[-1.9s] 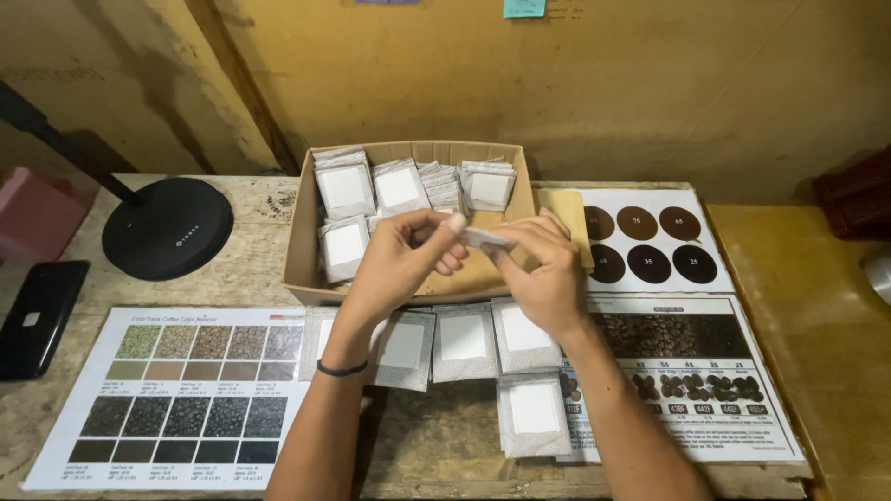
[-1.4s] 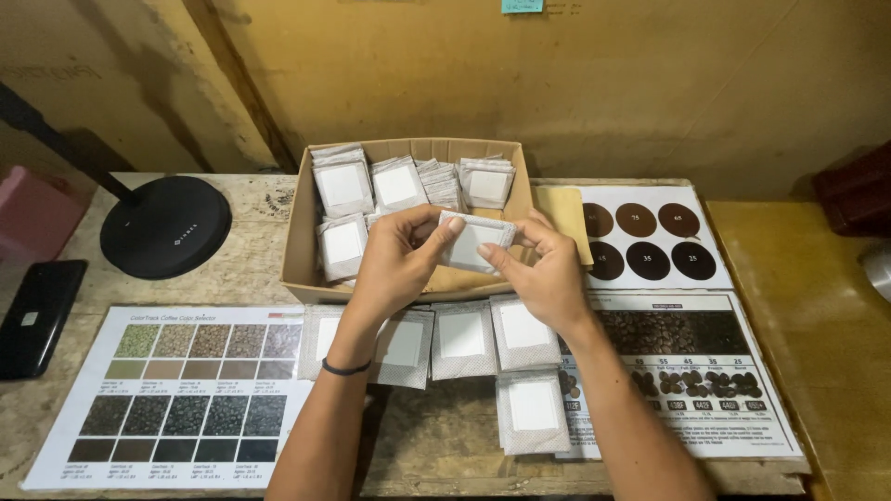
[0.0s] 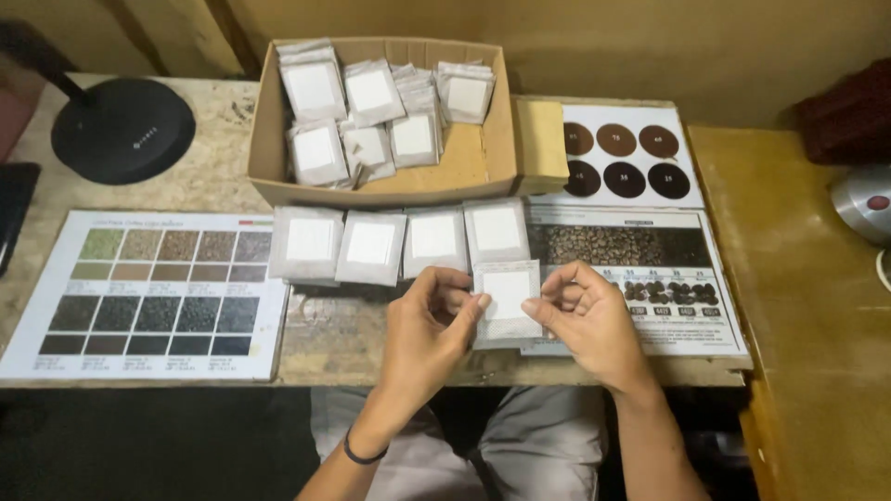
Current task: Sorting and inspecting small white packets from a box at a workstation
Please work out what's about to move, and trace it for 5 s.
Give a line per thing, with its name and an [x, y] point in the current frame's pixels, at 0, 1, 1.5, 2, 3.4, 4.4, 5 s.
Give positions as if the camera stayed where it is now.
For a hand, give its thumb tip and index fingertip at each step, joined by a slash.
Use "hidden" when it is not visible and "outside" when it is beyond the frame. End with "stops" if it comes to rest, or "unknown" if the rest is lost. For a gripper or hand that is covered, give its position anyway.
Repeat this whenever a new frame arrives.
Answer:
small white packet: [372, 92] [372, 92] [372, 92] [372, 92] [443, 124] [450, 138] [449, 140]
left hand: [489, 300]/[470, 287] [478, 303]/[468, 298] [470, 244]/[469, 244] [390, 161]/[372, 131] [424, 125]/[430, 103] [422, 121]/[416, 133] [432, 129]/[430, 124]
right hand: [528, 306]/[546, 290] [518, 308]/[525, 305] [533, 246]/[522, 285] [429, 115]/[426, 104] [456, 75]/[446, 103] [437, 138]/[452, 119] [438, 142]/[451, 121]

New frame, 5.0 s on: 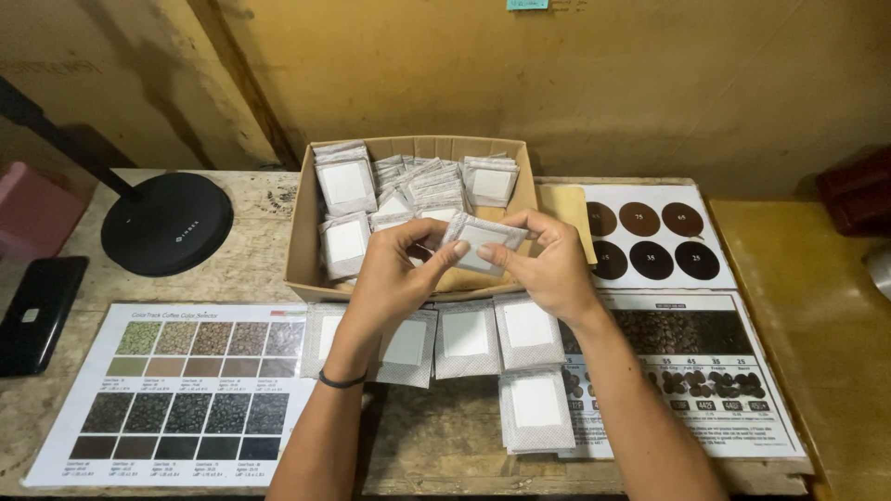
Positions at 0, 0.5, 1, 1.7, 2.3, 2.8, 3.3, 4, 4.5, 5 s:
small white packet: [482, 244] [480, 239] [526, 280] [543, 409] stops
left hand: [469, 244]/[466, 238] [458, 236]/[456, 229] [513, 278]/[505, 247] [528, 419]/[507, 406] [509, 421]/[506, 410] [546, 457]/[522, 413] [543, 468]/[526, 424] [531, 457]/[522, 456] [453, 254]/[441, 256] [442, 250]/[424, 237]
right hand: [473, 253]/[485, 232] [479, 248]/[490, 239] [526, 291]/[532, 280] [563, 418]/[581, 406] [566, 418]/[569, 411] [568, 423]/[567, 408] [572, 431]/[567, 413] [584, 423]/[591, 435] [519, 246]/[536, 278] [492, 195]/[491, 168]

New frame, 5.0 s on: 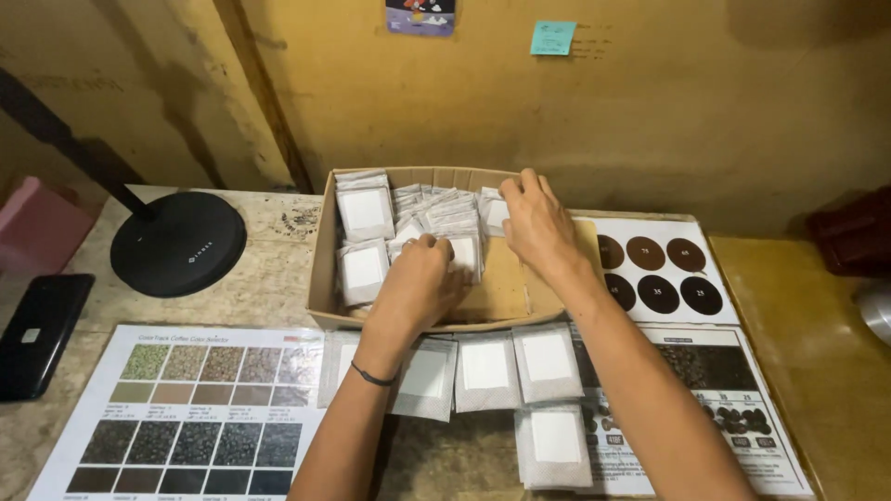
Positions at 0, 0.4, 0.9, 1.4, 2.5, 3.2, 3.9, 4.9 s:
small white packet: [497, 213] [497, 213] [504, 254] [521, 281] [520, 282] [523, 299] [552, 337] [557, 443]
left hand: [462, 280]/[444, 267] [460, 273]/[449, 261] [496, 275]/[466, 235] [519, 274]/[523, 278] [515, 276]/[511, 259] [525, 284]/[525, 277] [548, 350]/[539, 331] [551, 475]/[552, 472]
right hand: [509, 226]/[508, 200] [503, 227]/[507, 211] [507, 258]/[514, 239] [532, 287]/[535, 263] [539, 285]/[536, 303] [521, 311]/[530, 300] [580, 344]/[571, 333] [587, 447]/[588, 440]

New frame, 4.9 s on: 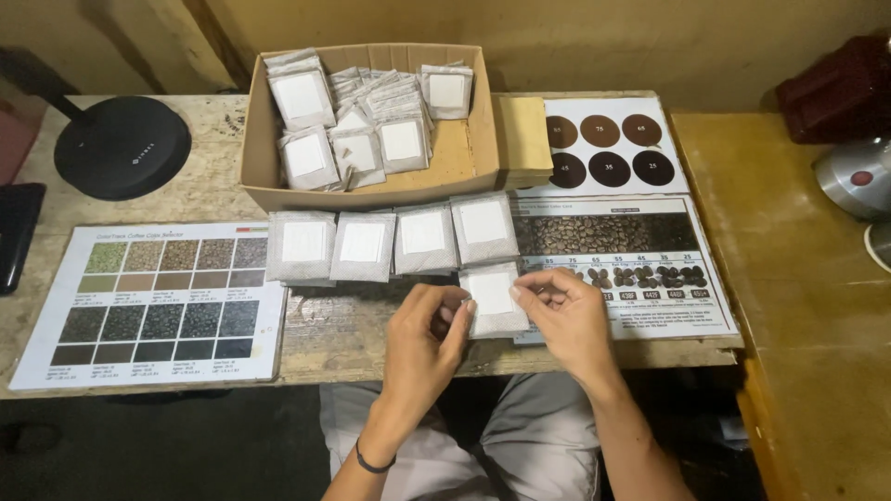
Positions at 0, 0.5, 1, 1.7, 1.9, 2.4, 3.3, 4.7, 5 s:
small white packet: [447, 92] [447, 92] [447, 92] [447, 92] [447, 92] [440, 90] [428, 117] [472, 139] [467, 138]
left hand: [468, 304]/[470, 303] [480, 342]/[474, 295] [490, 341]/[474, 297] [435, 194]/[411, 218] [412, 121]/[398, 131] [404, 146]/[394, 151] [407, 116]/[392, 123] [452, 140]/[449, 130] [452, 152]/[446, 137]
right hand: [513, 291]/[515, 285] [508, 350]/[510, 298] [510, 340]/[515, 296] [491, 220]/[509, 243] [446, 131]/[463, 154] [445, 95]/[442, 61] [448, 101]/[459, 96] [466, 121]/[471, 117] [466, 115]/[471, 109]

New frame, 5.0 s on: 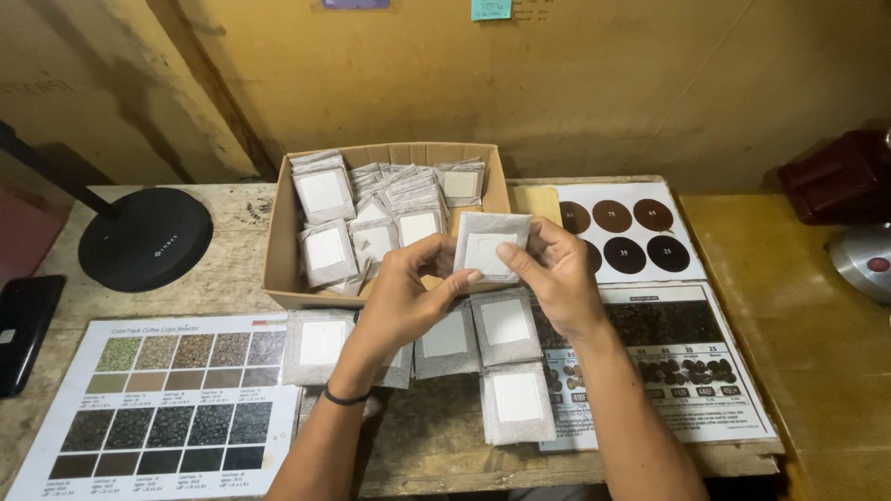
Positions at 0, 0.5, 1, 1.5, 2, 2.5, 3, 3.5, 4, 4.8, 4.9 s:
small white packet: [490, 248] [496, 259] [520, 272] [526, 404] stops
small white packet: [461, 184] [461, 184] [461, 184] [461, 184] [461, 184] [461, 184] [461, 184] [461, 184] [453, 187] [450, 210] [450, 218]
left hand: [480, 277]/[474, 259] [482, 272]/[481, 262] [493, 288]/[500, 276] [492, 416]/[500, 418] [522, 461]/[503, 419] [522, 449]/[512, 422] [505, 391]/[480, 398] [442, 256]/[426, 236] [444, 249]/[424, 240] [441, 231]/[399, 196] [445, 243]/[413, 200]
right hand: [494, 241]/[498, 233] [494, 244]/[500, 240] [575, 255]/[530, 267] [546, 404]/[560, 383] [535, 397]/[542, 397] [535, 422]/[532, 408] [518, 389]/[540, 398] [469, 201]/[463, 194] [462, 195]/[460, 170] [449, 205]/[457, 203] [446, 213]/[463, 216]

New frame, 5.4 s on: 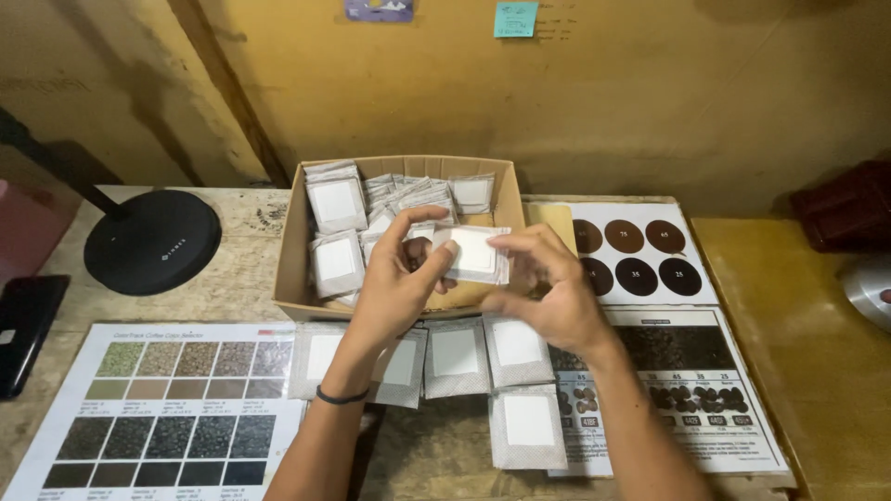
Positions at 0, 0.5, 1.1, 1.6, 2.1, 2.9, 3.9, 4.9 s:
small white packet: [472, 253] [487, 261] [484, 268] [479, 271] [471, 256] [485, 254] [538, 438] [539, 444]
left hand: [452, 250]/[448, 217] [475, 260]/[471, 246] [465, 249]/[471, 245] [472, 259]/[467, 247] [459, 250]/[453, 252] [466, 261]/[458, 255] [515, 445]/[498, 444] [482, 328]/[469, 343]
right hand: [481, 304]/[494, 246] [484, 273]/[496, 266] [479, 281]/[491, 265] [492, 262]/[490, 262] [486, 269]/[496, 270] [498, 261]/[506, 253] [560, 434]/[562, 420] [537, 344]/[547, 383]

